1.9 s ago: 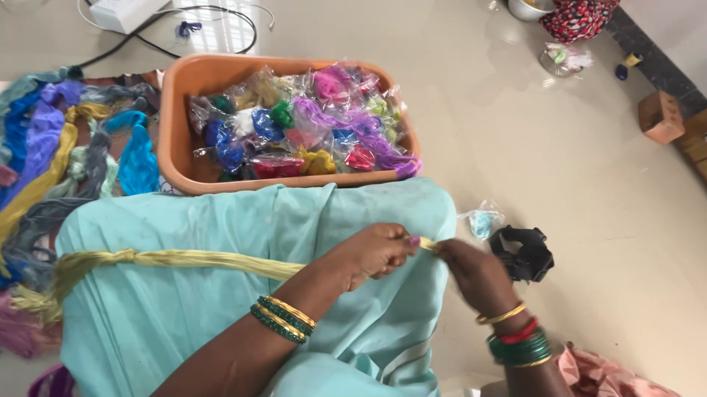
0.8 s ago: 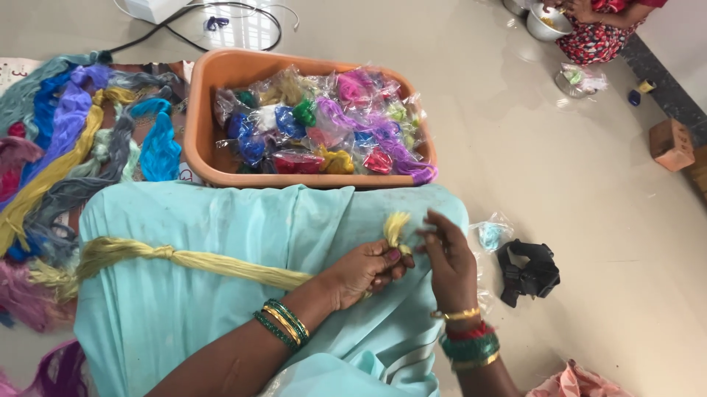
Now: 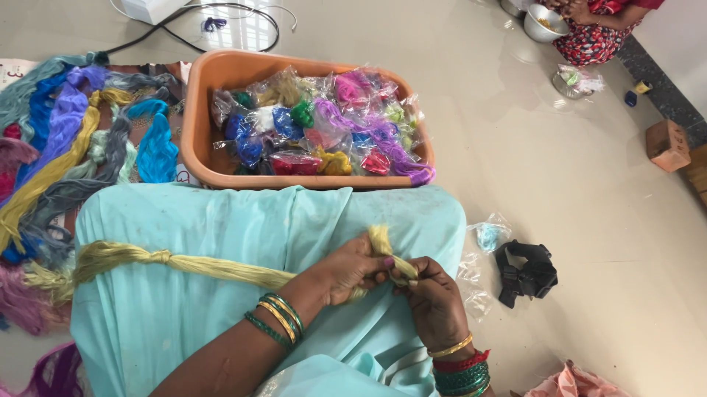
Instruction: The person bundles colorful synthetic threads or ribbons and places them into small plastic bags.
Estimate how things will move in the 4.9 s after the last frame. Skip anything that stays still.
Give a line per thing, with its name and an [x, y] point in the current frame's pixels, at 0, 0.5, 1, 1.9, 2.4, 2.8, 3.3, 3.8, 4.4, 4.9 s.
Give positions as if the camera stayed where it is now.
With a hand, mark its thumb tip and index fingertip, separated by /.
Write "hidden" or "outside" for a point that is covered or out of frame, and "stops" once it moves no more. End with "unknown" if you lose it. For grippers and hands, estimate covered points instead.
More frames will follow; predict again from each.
pale yellow thread bundle: [241, 271] [238, 268] [236, 270] [244, 273] [242, 270] [243, 272] [258, 271] [385, 260] [326, 259] [331, 287]
left hand: [395, 261]/[394, 253] [383, 274]/[372, 222] [387, 265]/[389, 257] [390, 259]/[397, 263] [397, 253]/[400, 263] [386, 266]/[378, 265] [408, 280]/[409, 258] [264, 280]/[269, 280] [309, 266]/[296, 260] [277, 349]/[279, 321]
right hand: [415, 281]/[408, 268] [395, 286]/[384, 258] [394, 274]/[390, 257] [406, 260]/[408, 252] [402, 269]/[400, 257] [438, 272]/[438, 264] [434, 278]/[424, 237] [527, 252]/[505, 239] [333, 291]/[318, 242] [422, 253]/[408, 242]

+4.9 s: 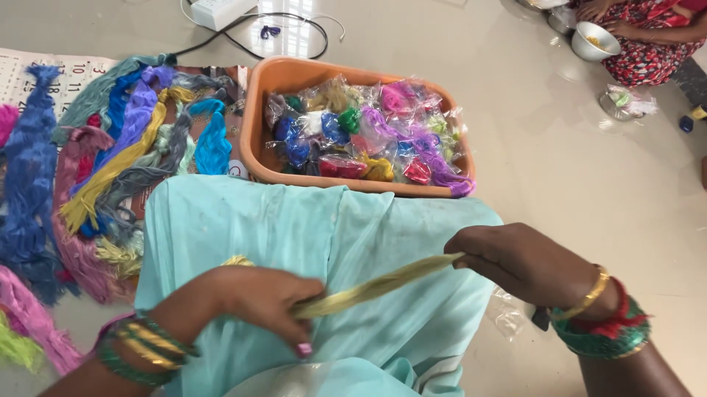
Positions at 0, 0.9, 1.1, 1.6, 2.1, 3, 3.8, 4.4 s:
pale yellow thread bundle: [370, 289] [383, 264] [389, 288] [375, 279] [369, 287] [373, 291] [378, 289] [370, 274]
left hand: [315, 343]/[316, 317] [395, 273]/[401, 264] [406, 308]/[419, 301] [386, 294]/[401, 291] [382, 295]/[379, 271] [380, 273]/[388, 275] [377, 296]/[380, 278] [342, 286]/[341, 271]
right hand: [463, 264]/[448, 252] [434, 285]/[413, 269] [397, 259]/[376, 237] [406, 306]/[375, 268] [403, 302]/[383, 283] [394, 299]/[397, 281] [420, 275]/[414, 267] [486, 282]/[476, 278]

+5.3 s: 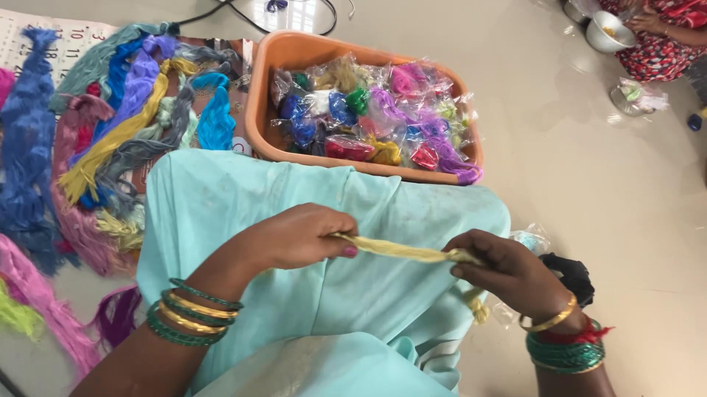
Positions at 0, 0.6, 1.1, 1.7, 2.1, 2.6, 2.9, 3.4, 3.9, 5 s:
pale yellow thread bundle: [398, 250] [383, 233] [356, 234] [375, 246] [372, 241] [341, 229] [367, 224] [360, 256] [362, 236] [361, 202]
left hand: [354, 253]/[350, 248] [282, 182]/[285, 202] [313, 160]/[329, 173] [360, 168]/[372, 183] [299, 205]/[297, 222] [318, 210]/[320, 236] [310, 220]/[309, 243] [353, 259]/[355, 222] [331, 236]/[329, 251] [299, 213]/[291, 217]
right hand: [456, 268]/[444, 258] [498, 292]/[487, 279] [436, 304]/[417, 286] [460, 257]/[438, 240] [466, 265]/[452, 256] [337, 254]/[335, 199] [383, 231]/[374, 230] [372, 261]/[361, 250] [393, 255]/[388, 240] [442, 213]/[431, 211]

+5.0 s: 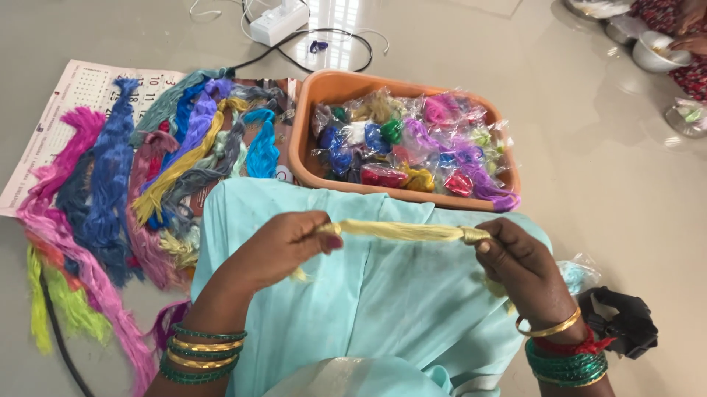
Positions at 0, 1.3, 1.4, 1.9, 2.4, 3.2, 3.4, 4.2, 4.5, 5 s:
pale yellow thread bundle: [398, 232] [401, 245] [400, 244] [394, 255] [375, 257] [383, 256] [398, 263] [606, 248] [573, 272] [603, 319]
small clear plastic bag: [562, 301] [562, 301] [562, 301] [562, 301] [562, 301] [562, 301] [562, 301] [562, 301] [560, 296] [548, 266]
left hand: [337, 242]/[330, 245] [400, 246]/[405, 244] [410, 255]/[403, 242] [391, 244]/[408, 243] [365, 234]/[387, 236] [396, 254]/[399, 231] [400, 262]/[402, 244] [367, 265]/[369, 243] [384, 274]/[385, 253] [458, 300]/[429, 225]
right hand: [481, 244]/[469, 241] [413, 247]/[410, 230] [419, 250]/[408, 223] [417, 256]/[413, 235] [393, 280]/[384, 256] [393, 286]/[388, 265] [404, 270]/[396, 257] [583, 238]/[594, 228] [569, 277]/[568, 259] [583, 308]/[588, 274]

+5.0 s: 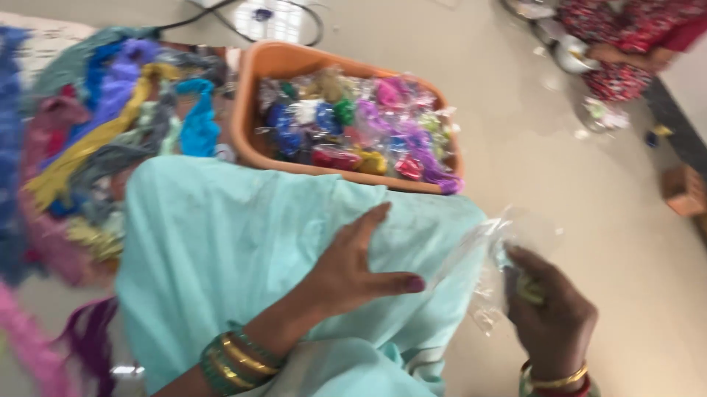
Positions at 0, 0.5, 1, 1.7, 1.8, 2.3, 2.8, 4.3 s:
pale yellow thread bundle: [529, 289] [425, 292] [426, 285] [433, 304] [443, 297] [419, 281] [406, 273] [367, 251]
small clear plastic bag: [492, 243] [366, 263] [392, 289] [367, 258] [368, 258] [385, 261] [393, 256] [379, 249]
left hand: [409, 279]/[381, 207] [326, 237]/[332, 243] [378, 280]/[370, 278] [388, 291]/[387, 278] [391, 302]/[394, 282] [398, 310]/[399, 293] [404, 312]/[405, 289] [354, 262]/[368, 232]
right hand: [513, 280]/[519, 250] [416, 291]/[407, 271] [411, 306]/[433, 264] [431, 300]/[400, 264] [433, 292]/[397, 254] [401, 296]/[389, 253] [415, 303]/[402, 264] [487, 276]/[470, 253]

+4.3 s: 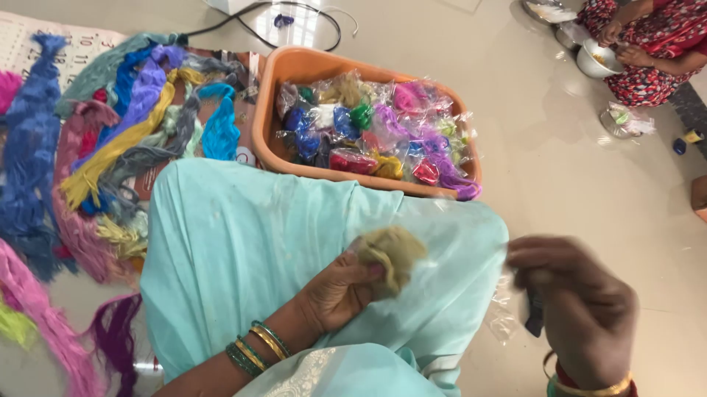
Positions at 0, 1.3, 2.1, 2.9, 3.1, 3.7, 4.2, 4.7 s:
pale yellow thread bundle: [389, 258] [376, 303] [394, 317] [422, 157] stops
small clear plastic bag: [403, 256] [379, 296] [394, 315] [422, 157] stops
light pink thread skein: [35, 303] [35, 303] [35, 303] [35, 303] [18, 288] outside [19, 358] hidden
left hand: [380, 268]/[393, 240] [358, 264]/[369, 264] [387, 304]/[392, 303] [45, 309]/[32, 307] [56, 301]/[21, 314] outside outside [16, 263]/[2, 235]
right hand: [514, 286]/[497, 262] [439, 285]/[431, 279] [402, 310]/[395, 290] [441, 184]/[458, 155] [447, 213]/[458, 196] [456, 219]/[459, 212] stops

